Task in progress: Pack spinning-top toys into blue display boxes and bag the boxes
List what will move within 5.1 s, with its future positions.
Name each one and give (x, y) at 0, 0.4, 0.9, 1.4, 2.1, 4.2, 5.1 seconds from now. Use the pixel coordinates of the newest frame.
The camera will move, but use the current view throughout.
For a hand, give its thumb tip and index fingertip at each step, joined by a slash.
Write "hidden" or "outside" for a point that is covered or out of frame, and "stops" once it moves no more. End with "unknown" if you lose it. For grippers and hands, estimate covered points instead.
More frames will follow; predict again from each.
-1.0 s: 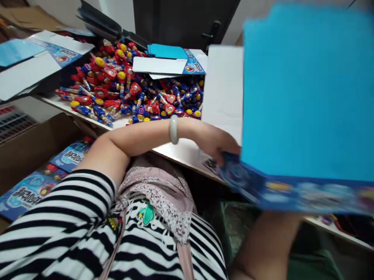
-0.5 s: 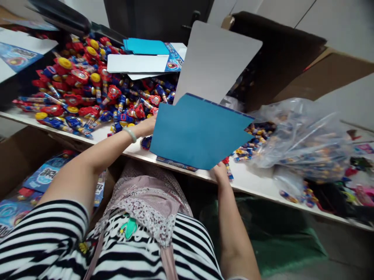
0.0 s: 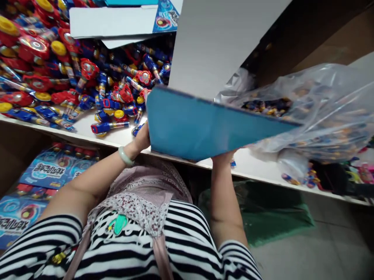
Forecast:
blue display box with printed lid: (196, 89) (175, 94) stops
blue cardboard insert: (207, 126) (190, 111) (185, 120) (185, 116) (185, 124) (169, 124) (169, 124)
red spinning-top toy: hidden hidden (228, 146) (228, 146) hidden hidden (177, 93)
red spinning-top toy: hidden hidden hidden hidden hidden (118, 65) (139, 93)
left hand: (150, 115)/(160, 124) (160, 118)/(160, 113) (165, 126)/(169, 110) (163, 126)/(164, 112) (166, 128)/(173, 115) (127, 82)/(119, 75) (149, 109)/(142, 112)
right hand: (208, 135)/(204, 123) (212, 121)/(216, 112) (205, 103)/(209, 110) (206, 100)/(210, 106) (172, 103)/(169, 90) unknown

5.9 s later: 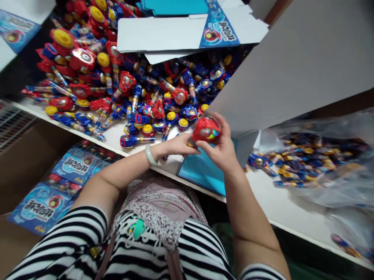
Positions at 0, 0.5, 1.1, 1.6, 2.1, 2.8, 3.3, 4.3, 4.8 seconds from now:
red spinning-top toy: (206, 130) (216, 140) (209, 140) (203, 140) stops
red spinning-top toy: (157, 110) (159, 110) (174, 131) (220, 161) (204, 163) (201, 157) stops
blue spinning-top toy: hidden (188, 114) (188, 114) (188, 114) (188, 114) (180, 106) (282, 133) (232, 138) (233, 138)
blue spinning-top toy: hidden hidden hidden hidden hidden hidden (143, 122) (183, 105) (274, 145)
left hand: (200, 154)/(194, 148) (161, 118)/(158, 104) (178, 121)/(179, 126) (165, 107)/(159, 106) (165, 105)/(166, 102) (158, 105)/(157, 105) (160, 136)/(170, 127) (173, 91)/(174, 88) (255, 123)/(247, 129)
right hand: (200, 140)/(217, 115) (203, 144)/(212, 130) (177, 146)/(177, 108) (207, 157)/(226, 153) (193, 157)/(209, 154) (204, 130)/(208, 114) (267, 134)/(297, 115) (225, 141)/(223, 129) (242, 143)/(268, 118)

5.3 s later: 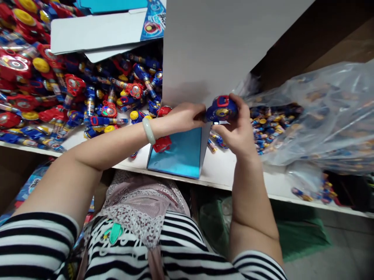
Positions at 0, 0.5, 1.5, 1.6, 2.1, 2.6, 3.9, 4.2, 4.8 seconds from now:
blue spinning-top toy: (222, 110) (206, 121) (202, 119) stops
blue spinning-top toy: hidden hidden hidden (263, 139) (189, 129) (183, 126) (182, 129) stops
blue spinning-top toy: (134, 145) (134, 145) (130, 144) (123, 139) (91, 108) (133, 106) (210, 132) (207, 131) (202, 131)
left hand: (206, 126)/(204, 123) (162, 101)/(161, 100) (131, 150)/(132, 139) (126, 144)/(122, 132) (99, 115)/(82, 98) (134, 121)/(126, 92) (160, 150)/(162, 139) (163, 144)/(170, 139) (134, 126)/(128, 117)
right hand: (212, 120)/(228, 91) (201, 127)/(199, 113) unknown

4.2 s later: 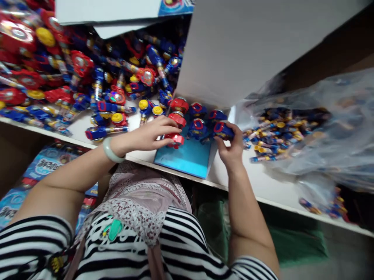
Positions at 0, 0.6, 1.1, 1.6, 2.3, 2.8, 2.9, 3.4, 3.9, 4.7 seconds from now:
blue spinning-top toy: (144, 108) (144, 106) (159, 110) (214, 143) (192, 143) stops
red spinning-top toy: (119, 119) (119, 119) (119, 119) (121, 123) (139, 136) (161, 152) (163, 153) (170, 152) (164, 155) (164, 155)
blue spinning-top toy: (111, 107) (111, 107) (111, 107) (111, 107) (111, 107) (111, 107) (111, 107) (111, 107) (114, 116) (243, 157)
left hand: (175, 141)/(183, 135) (144, 117)/(138, 107) (138, 130)/(145, 117) (131, 125)/(126, 119) unknown
right hand: (215, 139)/(223, 125) (204, 118)/(211, 92) (154, 119)/(162, 94) (217, 151)/(227, 137) (188, 151)/(195, 137) (196, 154)/(204, 141) (197, 155)/(206, 142) (205, 155)/(210, 144) (121, 119)/(118, 117) (214, 152)/(246, 127)

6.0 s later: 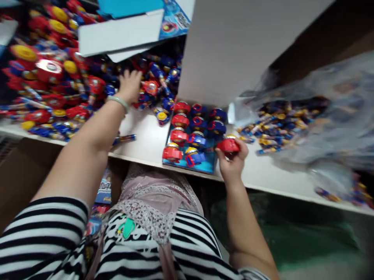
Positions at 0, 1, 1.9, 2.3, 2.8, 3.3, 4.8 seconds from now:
blue display box with printed lid: (196, 124) (196, 124) (196, 124) (196, 124) (196, 124) (206, 136) (198, 131)
red spinning-top toy: (150, 88) (171, 97) (249, 166) (224, 163) (220, 165) stops
left hand: (149, 90)/(145, 79) (170, 124)/(168, 118) (194, 169)/(198, 153) (193, 164)/(202, 156) (189, 102)/(188, 82) (191, 104)/(196, 102) (170, 141)/(177, 136)

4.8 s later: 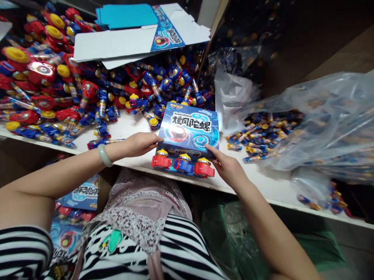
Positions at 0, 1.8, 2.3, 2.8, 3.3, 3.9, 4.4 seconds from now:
blue display box with printed lid: (187, 136) (167, 150) (173, 143) (180, 148) stops
clear plastic bag: (232, 95) (232, 95) (232, 95) (232, 95) (234, 97) (236, 100) (216, 109)
left hand: (157, 144)/(165, 140) (119, 128)/(118, 123) (135, 125)/(143, 127) (146, 160)/(147, 150) (133, 153)/(137, 148) (135, 132)/(137, 131) (205, 105)/(237, 91)
right hand: (212, 159)/(205, 145) (219, 156)/(219, 156) (212, 153)/(205, 149) (212, 134)/(205, 135) (232, 122)/(232, 123) (252, 101)/(247, 100) (150, 147)/(152, 150)

